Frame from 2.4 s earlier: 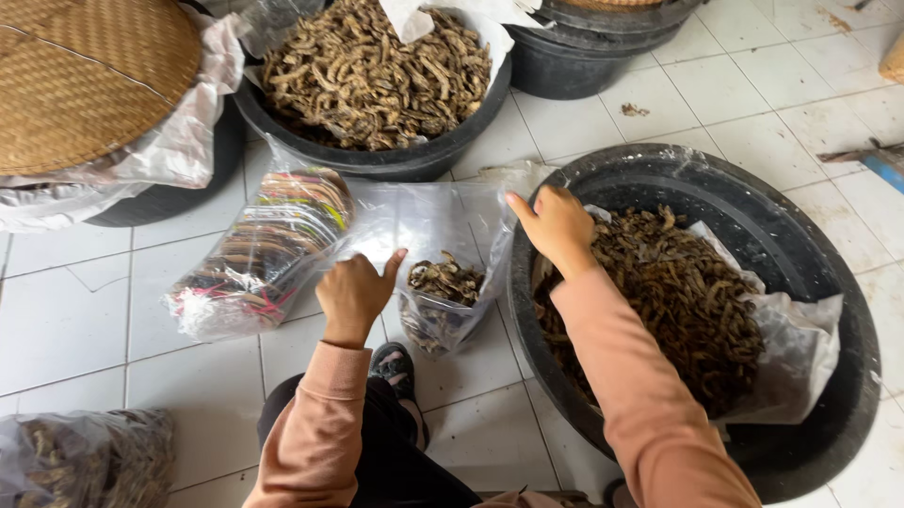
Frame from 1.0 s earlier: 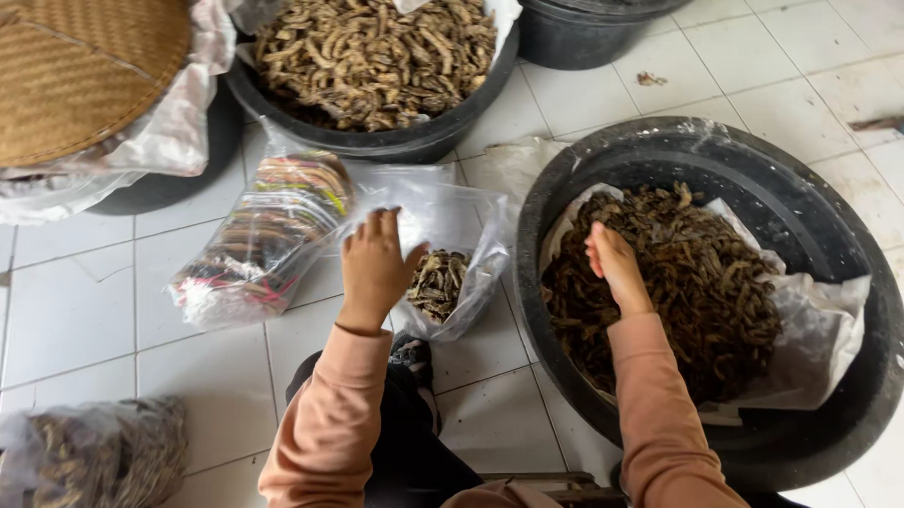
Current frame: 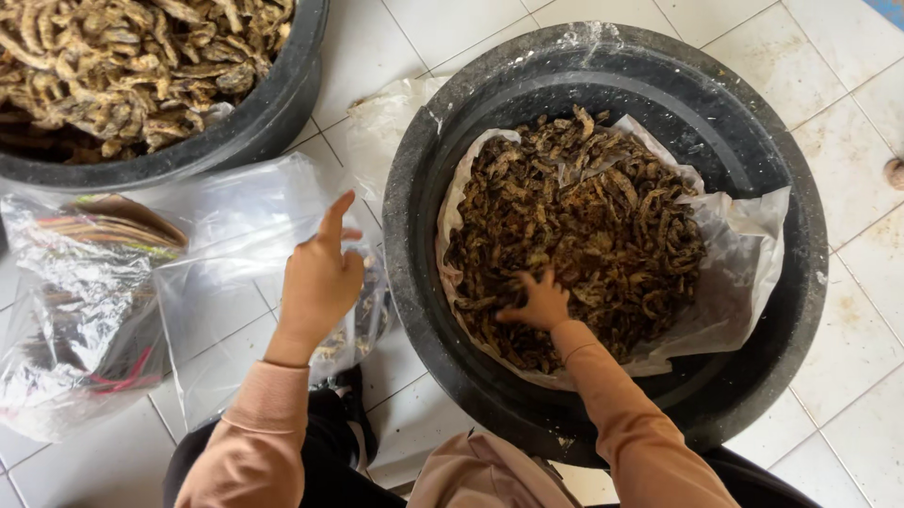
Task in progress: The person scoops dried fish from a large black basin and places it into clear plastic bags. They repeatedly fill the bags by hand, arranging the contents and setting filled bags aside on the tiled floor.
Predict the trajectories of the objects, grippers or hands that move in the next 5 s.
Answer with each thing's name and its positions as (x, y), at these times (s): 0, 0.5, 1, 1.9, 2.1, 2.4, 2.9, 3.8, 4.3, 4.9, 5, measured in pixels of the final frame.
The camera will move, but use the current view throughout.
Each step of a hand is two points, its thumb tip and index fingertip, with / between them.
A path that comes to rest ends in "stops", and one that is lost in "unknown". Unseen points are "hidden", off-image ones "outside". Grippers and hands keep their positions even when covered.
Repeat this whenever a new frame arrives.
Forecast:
clear plastic bag partly filled with dried fish: (297, 310) (314, 297) (318, 293) (332, 294) (325, 295) (337, 309) (330, 307) (307, 293) (303, 283) (298, 288) (313, 272)
handful of dried fish: hidden hidden hidden (568, 192) (327, 235) (306, 288) (320, 307) hidden hidden hidden hidden
left hand: (348, 253)/(348, 184) (217, 276)/(209, 246) (240, 328)/(196, 293) (313, 352)/(228, 269) (309, 352)/(222, 270) (324, 353)/(244, 270) (274, 346)/(208, 271) (242, 348)/(246, 368) (247, 333)/(248, 351) (346, 340)/(308, 302) (360, 350)/(328, 305)
right hand: (495, 320)/(514, 274) (527, 318)/(515, 273) (537, 316)/(523, 281) (572, 187)/(540, 132) (335, 235)/(269, 186) (261, 278)/(275, 259) (375, 361)/(325, 351) (352, 162)/(351, 172) (323, 155)/(329, 151) (633, 240)/(669, 226) (647, 219)/(688, 201)

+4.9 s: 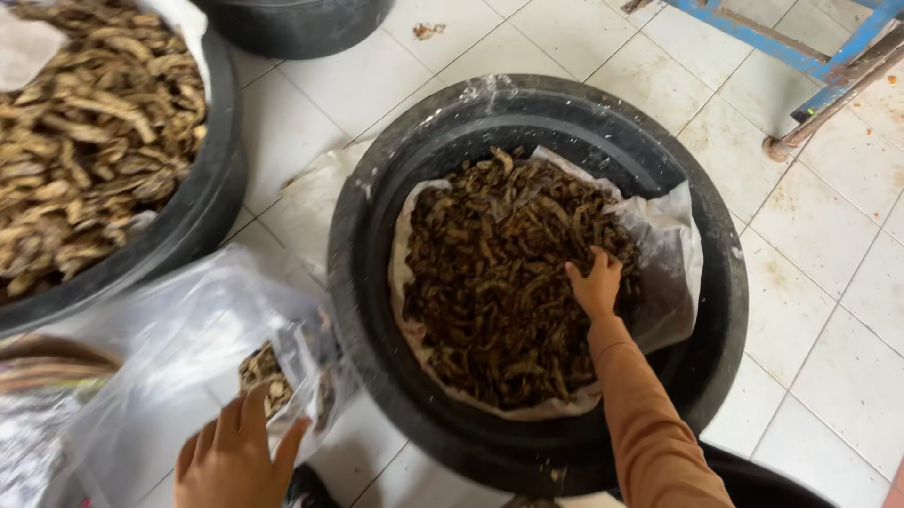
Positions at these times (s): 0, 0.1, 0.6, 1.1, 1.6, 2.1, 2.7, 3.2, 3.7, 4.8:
clear plastic bag partly filled with dried fish: (240, 374) (257, 353) (245, 385) (245, 396) (247, 391) (245, 391) (247, 399) (252, 409) (258, 419) (252, 398)
left hand: (298, 417)/(253, 387) (318, 424)/(279, 383) (289, 440)/(276, 413) (284, 448)/(271, 426) (289, 456)/(276, 425) (288, 455)/(276, 423) (292, 463)/(285, 446) (320, 468)/(314, 451) (323, 473)/(317, 454) (311, 469)/(312, 435)
right hand: (565, 260)/(593, 242) (574, 238)/(605, 216) (508, 175)/(530, 164) (501, 280)/(488, 257) (458, 239)/(455, 218) (512, 208)/(511, 191) (498, 165)/(514, 169) (455, 201)/(452, 189) (453, 205)/(465, 207) (513, 203)/(520, 190)

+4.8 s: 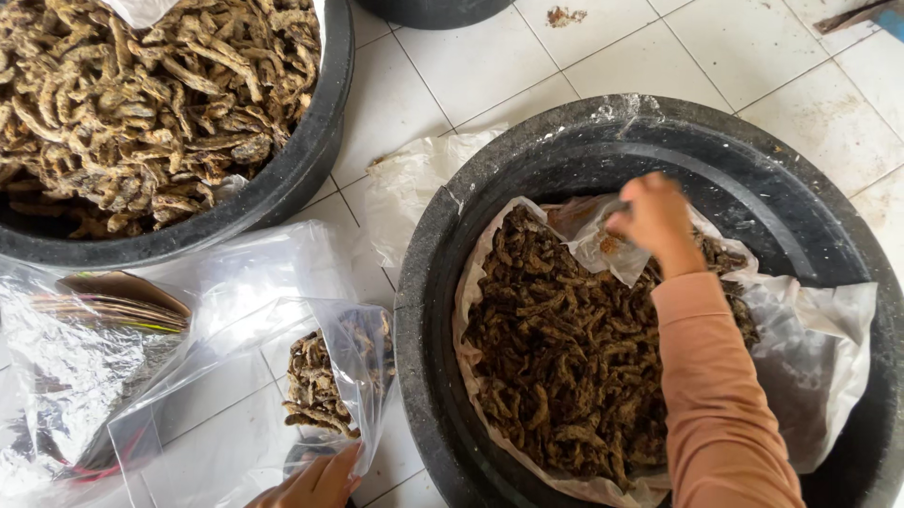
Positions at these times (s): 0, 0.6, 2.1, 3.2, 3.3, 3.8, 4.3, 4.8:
clear plastic bag partly filled with dried fish: (304, 388) (303, 396) (297, 416) (331, 368) (338, 362) (328, 365) (307, 407) (308, 405)
handful of dried fish: hidden hidden hidden (510, 356) (372, 376) (316, 358) hidden hidden
left hand: (350, 476)/(355, 441) (342, 472)/(353, 439) (248, 382)/(214, 322) (281, 420)/(253, 374) (288, 417)/(244, 359) (315, 426)/(243, 363) (399, 471)/(355, 423) (407, 463)/(407, 442)
right hand: (617, 228)/(629, 214) (654, 198)/(652, 187) (518, 329)/(508, 314) (484, 385)/(497, 317) (362, 405)/(364, 339) (290, 364)/(302, 305) (520, 336)/(561, 297) (516, 415)/(515, 366)

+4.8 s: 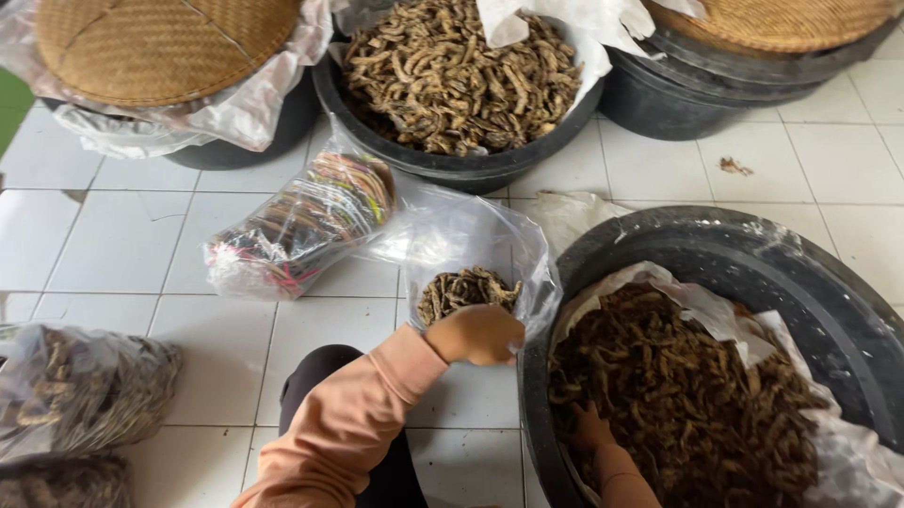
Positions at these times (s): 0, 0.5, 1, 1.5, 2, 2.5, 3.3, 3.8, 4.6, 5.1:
clear plastic bag partly filled with dried fish: (473, 279) (457, 270) (452, 279) (474, 286) (474, 274) (471, 279) (474, 278) (465, 273) (478, 283) (438, 274)
handful of dried fish: hidden hidden hidden hidden hidden (611, 373) (543, 222) hidden hidden hidden
single small dried fish: hidden hidden hidden hidden hidden hidden hidden hidden (490, 209) (478, 194)
left hand: (511, 355)/(515, 345) (543, 275)/(507, 221) (540, 289)/(545, 233) (475, 226)/(507, 206) (506, 221)/(531, 187) (444, 233)/(459, 219) (439, 216)/(458, 192) (437, 228)/(444, 201) (385, 278)/(394, 256) (375, 272)/(360, 246)
right hand: (554, 430)/(569, 396) (572, 409)/(570, 381) (564, 384)/(546, 353) (577, 427)/(568, 376) (577, 413)/(571, 376) (603, 416)/(599, 384) (531, 224)/(547, 187) (561, 278)/(581, 259) (505, 349)/(520, 345) (501, 270)/(517, 252)

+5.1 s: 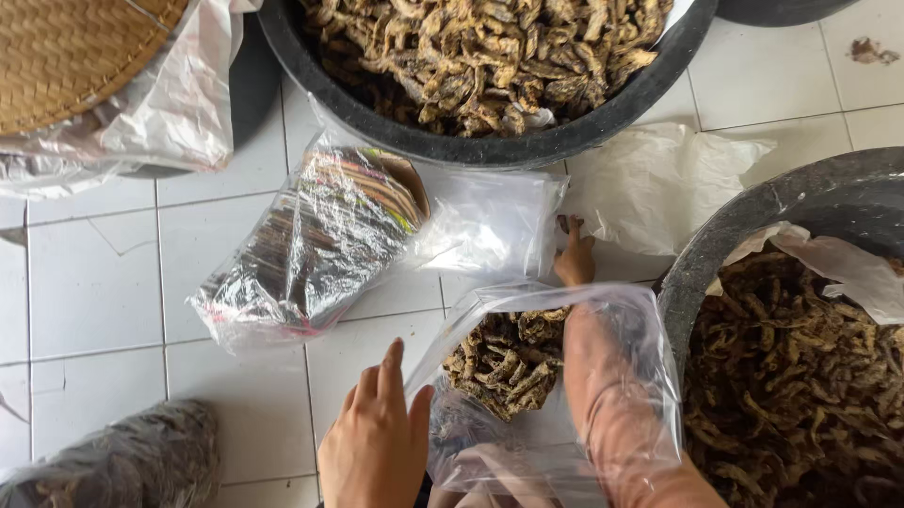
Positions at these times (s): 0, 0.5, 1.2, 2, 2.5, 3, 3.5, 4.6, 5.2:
clear plastic bag partly filled with dried fish: (523, 370) (527, 386) (528, 363) (555, 377) (695, 492) (681, 462) (675, 439) (598, 407) (579, 341)
left hand: (429, 385)/(394, 334) (447, 390)/(418, 334) (460, 380)/(415, 382) (472, 383)/(419, 370) outside/(662, 485) (667, 496)/(658, 455) outside/(659, 446) (537, 389)/(517, 354) (517, 335)/(517, 312)
right hand: (555, 246)/(573, 220) (550, 381)/(560, 369) (640, 368)/(716, 323) (825, 297)/(841, 276) (641, 401)/(658, 389) (694, 392)/(728, 379) (667, 493)/(687, 441) outside/(673, 461) (749, 487)/(766, 441)

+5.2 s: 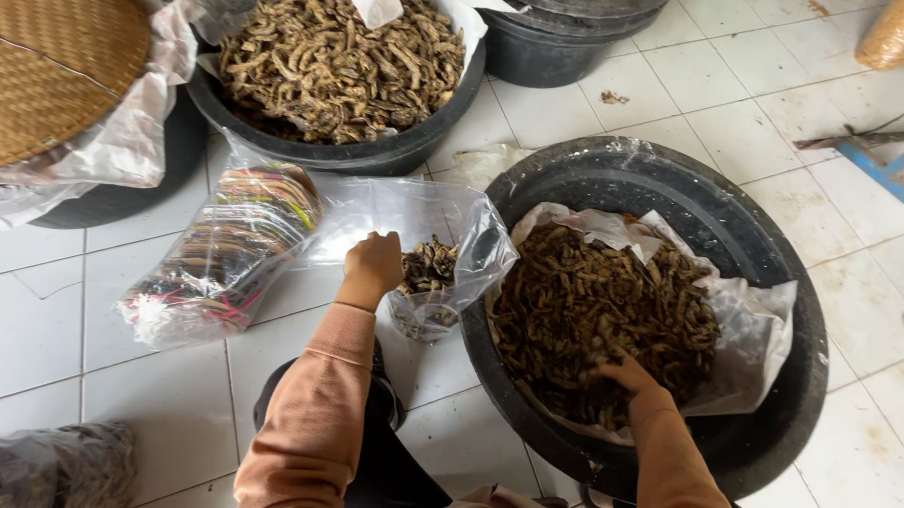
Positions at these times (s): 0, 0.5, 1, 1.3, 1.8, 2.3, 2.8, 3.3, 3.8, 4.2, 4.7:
clear plastic bag partly filled with dried fish: (431, 261) (431, 266) (424, 264) (417, 274) (393, 251) (394, 242) (406, 237) (398, 239) (422, 251) (403, 277) (400, 274)
handful of dried fish: (605, 358) (590, 208) (422, 255) hidden hidden hidden hidden hidden hidden hidden hidden
handful of dried fish: hidden hidden hidden hidden hidden hidden hidden hidden hidden (604, 340) (502, 197)
left hand: (388, 261)/(388, 249) (382, 274)/(378, 250) (363, 260)/(364, 221) (324, 255)/(327, 233) (457, 268)/(461, 260) (468, 268)/(458, 250) (463, 263)/(453, 237) (461, 259)/(452, 237) (351, 220)/(360, 218) (329, 273)/(318, 251) (345, 297)/(324, 266)
right hand: (586, 366)/(601, 341) (598, 219)/(593, 184) (441, 278)/(416, 226) (525, 249)/(527, 220) (483, 332)/(492, 306) (491, 360)/(491, 328) (541, 370)/(522, 332) (535, 374)/(515, 344) (571, 378)/(548, 352) (583, 346)/(610, 332) (500, 223)/(502, 186)

